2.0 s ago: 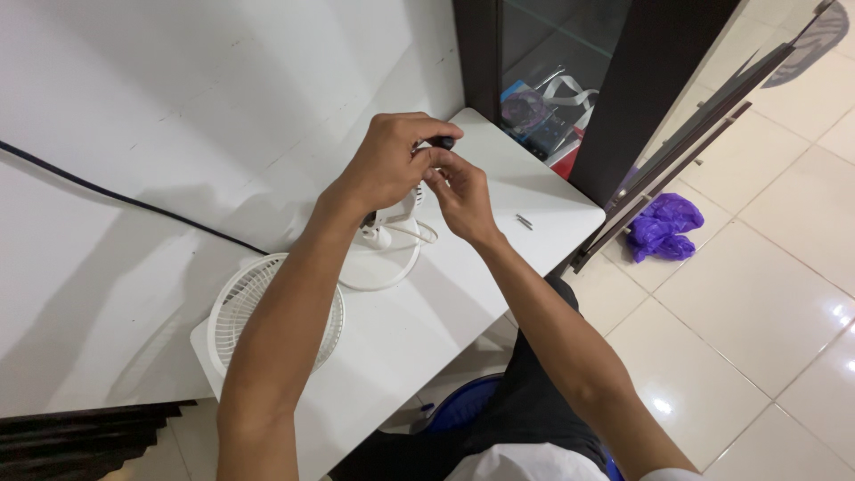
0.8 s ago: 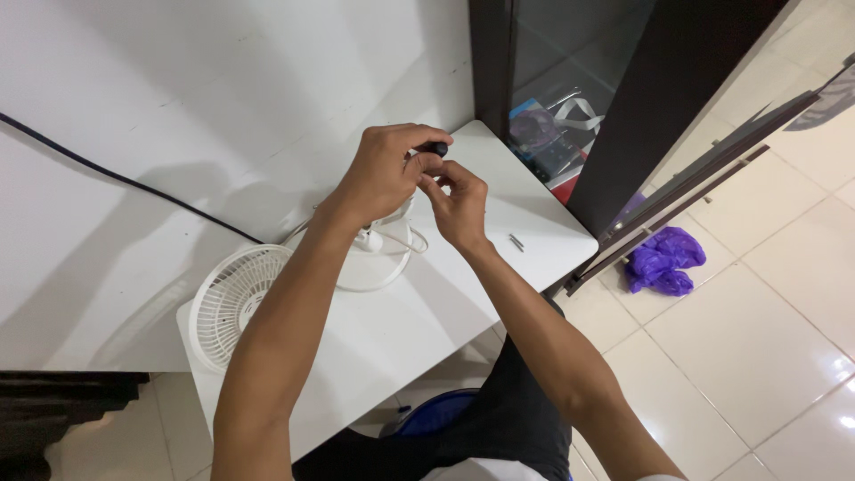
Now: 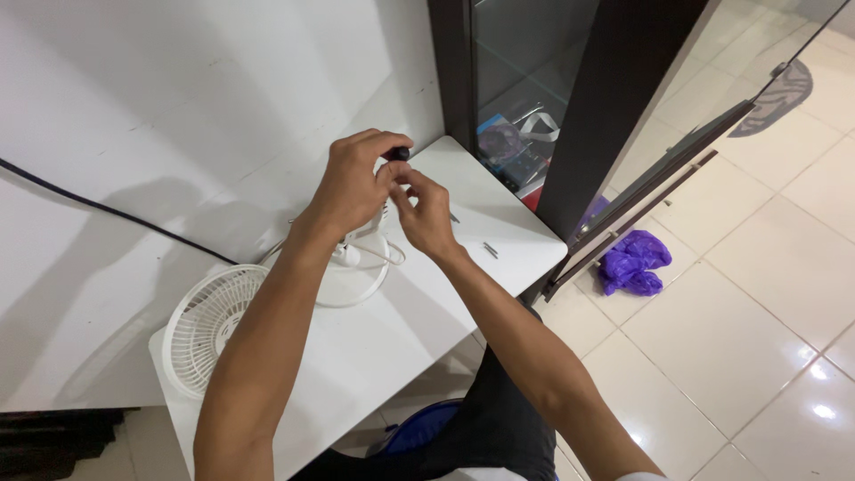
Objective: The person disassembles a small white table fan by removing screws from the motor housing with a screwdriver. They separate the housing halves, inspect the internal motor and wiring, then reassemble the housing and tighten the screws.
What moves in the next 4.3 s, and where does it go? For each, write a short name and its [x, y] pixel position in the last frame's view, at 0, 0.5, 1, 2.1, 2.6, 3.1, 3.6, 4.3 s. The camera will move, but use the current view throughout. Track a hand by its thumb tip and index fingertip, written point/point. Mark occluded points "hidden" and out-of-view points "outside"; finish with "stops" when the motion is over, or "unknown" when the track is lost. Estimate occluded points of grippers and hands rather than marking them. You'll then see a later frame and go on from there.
black-handled screwdriver: [397, 155] [397, 157] [398, 159] [405, 159] [404, 161] [409, 161] stops
left hand: [402, 166]/[410, 142] [398, 164]/[408, 142] [402, 167]/[405, 143] [410, 168]/[413, 145] [407, 170]/[417, 147] [411, 164]/[425, 147] stops

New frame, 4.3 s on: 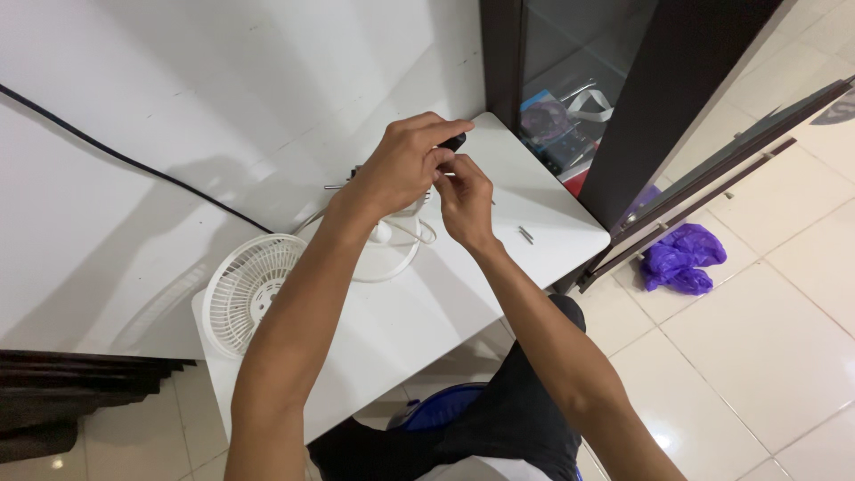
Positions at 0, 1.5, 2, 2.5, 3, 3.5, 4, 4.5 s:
black-handled screwdriver: [450, 144] [441, 165] [479, 184] [457, 236] [460, 235] hidden hidden hidden
small white table fan body: [395, 218] [394, 207] [397, 201] [395, 201] [394, 202] [393, 204] [383, 205] [382, 206]
left hand: [444, 151]/[469, 124] [394, 230]/[398, 161] [395, 224]/[396, 156] [392, 225]/[390, 157] [392, 226]/[389, 156] [391, 228]/[385, 158] [340, 200]/[335, 172] [359, 208]/[349, 179]
right hand: [436, 173]/[433, 165] [437, 180]/[426, 163] [484, 201]/[476, 198] [458, 246]/[466, 246] [459, 249]/[469, 238] [401, 213]/[429, 170] [395, 212]/[426, 168] [390, 214]/[420, 169]

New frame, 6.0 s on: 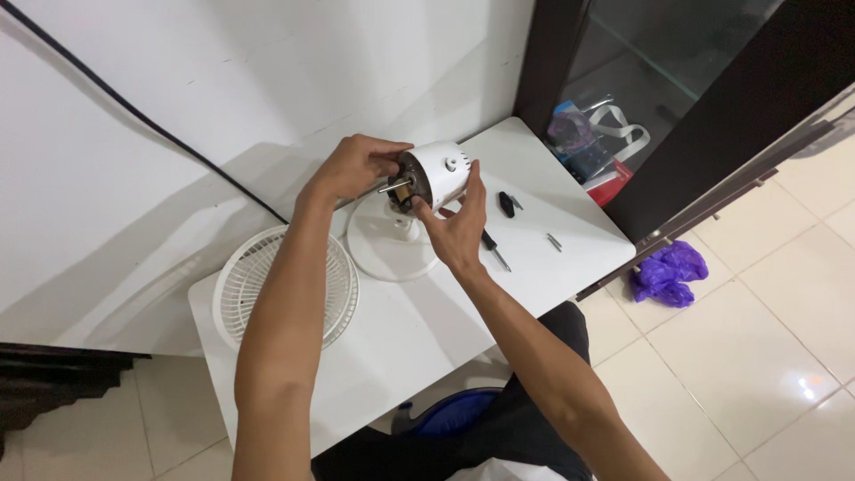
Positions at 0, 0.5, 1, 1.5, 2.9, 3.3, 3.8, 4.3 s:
small white table fan body: [425, 191] [421, 182] stops
left hand: [392, 172]/[410, 147] [396, 164]/[405, 142] [403, 166]/[395, 142] [404, 171]/[392, 153] [400, 166]/[381, 141] [401, 158]/[397, 132] [404, 198]/[404, 166] [419, 208]/[420, 179]
right hand: [415, 203]/[478, 163] [425, 189]/[478, 144] [436, 173]/[459, 120] [437, 173]/[450, 121] [428, 157]/[424, 119] [431, 160]/[457, 128] stops

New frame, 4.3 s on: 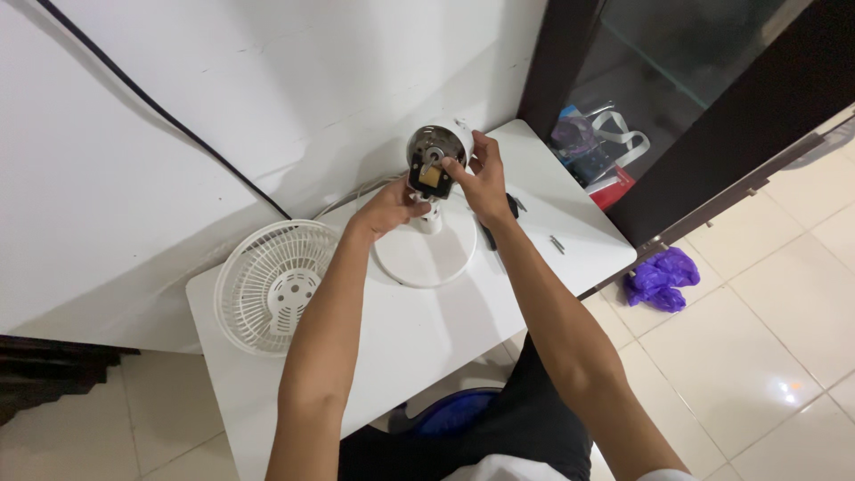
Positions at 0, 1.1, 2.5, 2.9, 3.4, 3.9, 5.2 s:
left hand: [428, 210]/[429, 181] [434, 216]/[409, 178] [419, 188]/[394, 136] [413, 188]/[393, 137] [408, 194]/[363, 143] [473, 278]/[480, 261] [511, 204]/[512, 184]
right hand: [447, 161]/[473, 134] [440, 163]/[447, 136] [438, 178]/[450, 143] [440, 176]/[450, 147] [461, 188]/[469, 163] [525, 253]/[523, 245] [525, 215]/[535, 209]

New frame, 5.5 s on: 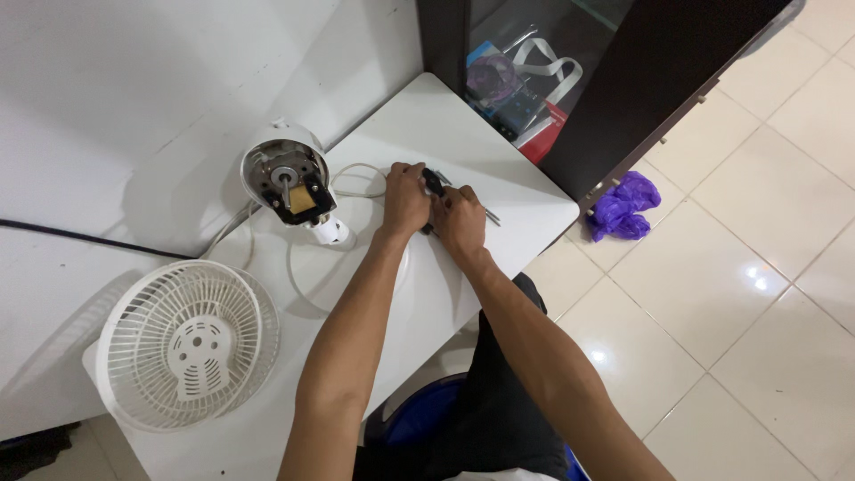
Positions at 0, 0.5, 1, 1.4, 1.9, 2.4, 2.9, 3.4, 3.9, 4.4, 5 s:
small black bearing bracket: [433, 182] [432, 183] [419, 211] [352, 228] [309, 226] [297, 230] [294, 236] [294, 229] [291, 222] [285, 218] [287, 206]
left hand: [421, 181]/[421, 164] [417, 187]/[425, 168] [406, 218]/[406, 204] [333, 241]/[331, 224] [289, 242]/[285, 225] [276, 248]/[272, 229] [270, 250]/[271, 234] [267, 237]/[270, 226] [264, 231]/[268, 221] [264, 230]/[256, 220] [267, 226]/[256, 218]
right hand: [436, 198]/[443, 190] [444, 195]/[446, 188] [441, 202]/[433, 205] [383, 223]/[377, 214] [338, 214]/[335, 201] [331, 215]/[329, 209] [327, 215]/[326, 221] [320, 212]/[315, 198] [318, 209]/[315, 195] [315, 209]/[311, 195] [319, 197]/[334, 152]

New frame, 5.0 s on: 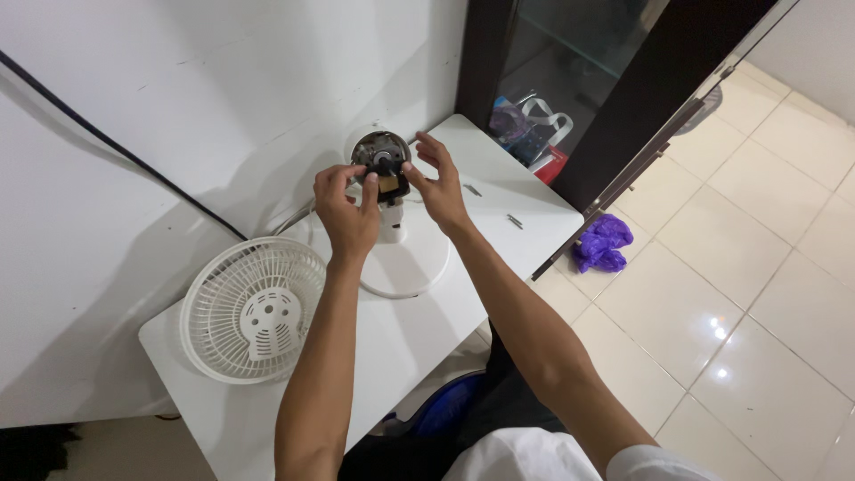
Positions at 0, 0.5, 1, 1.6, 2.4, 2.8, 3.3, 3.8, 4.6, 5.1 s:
left hand: [374, 177]/[365, 170] [364, 169]/[335, 143] [366, 171]/[345, 147] [364, 170]/[343, 148] [358, 171]/[340, 150] [360, 168]/[342, 149] [362, 169]/[345, 149] [360, 184]/[343, 166] [449, 261]/[449, 252] [465, 245]/[468, 232]
right hand: [405, 165]/[418, 135] [404, 164]/[403, 143] [400, 161]/[398, 143] [398, 160]/[396, 143] [394, 161]/[395, 142] [395, 164]/[396, 142] [399, 161]/[398, 142] [436, 183]/[435, 177] [499, 248]/[499, 243] [503, 247]/[502, 242]

